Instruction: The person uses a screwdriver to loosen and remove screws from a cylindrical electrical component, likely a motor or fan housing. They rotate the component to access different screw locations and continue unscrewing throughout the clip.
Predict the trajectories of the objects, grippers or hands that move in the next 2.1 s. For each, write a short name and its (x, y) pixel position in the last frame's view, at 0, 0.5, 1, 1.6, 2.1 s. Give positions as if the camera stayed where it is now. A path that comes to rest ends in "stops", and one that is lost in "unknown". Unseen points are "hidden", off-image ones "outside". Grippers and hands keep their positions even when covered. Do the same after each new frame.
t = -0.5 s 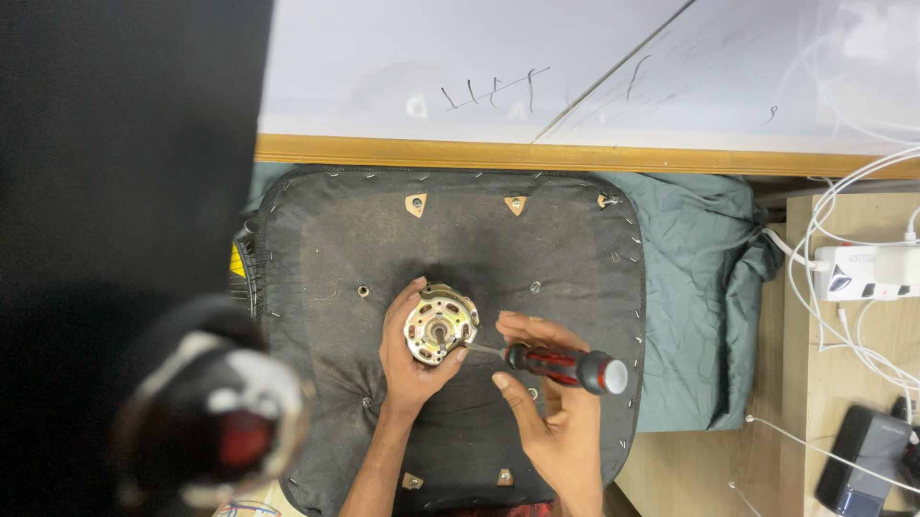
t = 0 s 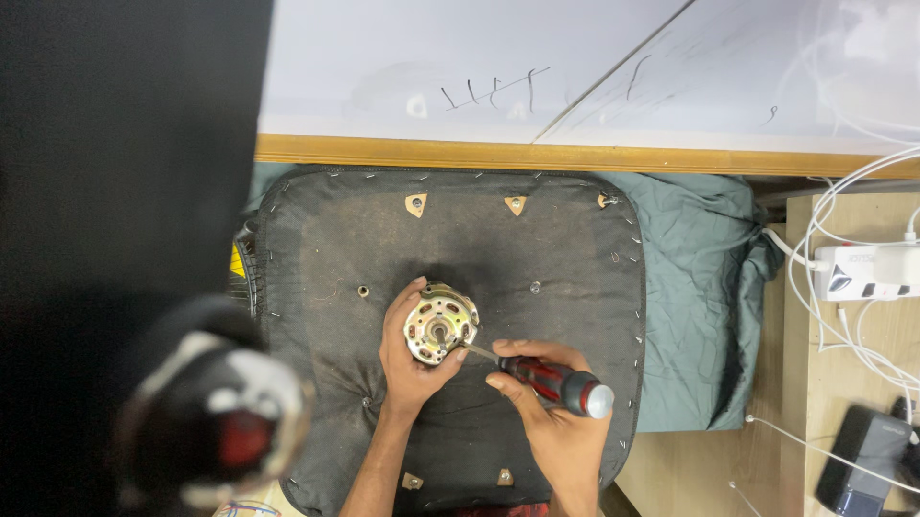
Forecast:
red and black screwdriver: (545, 378) (556, 362) (545, 379) (544, 374) (559, 359)

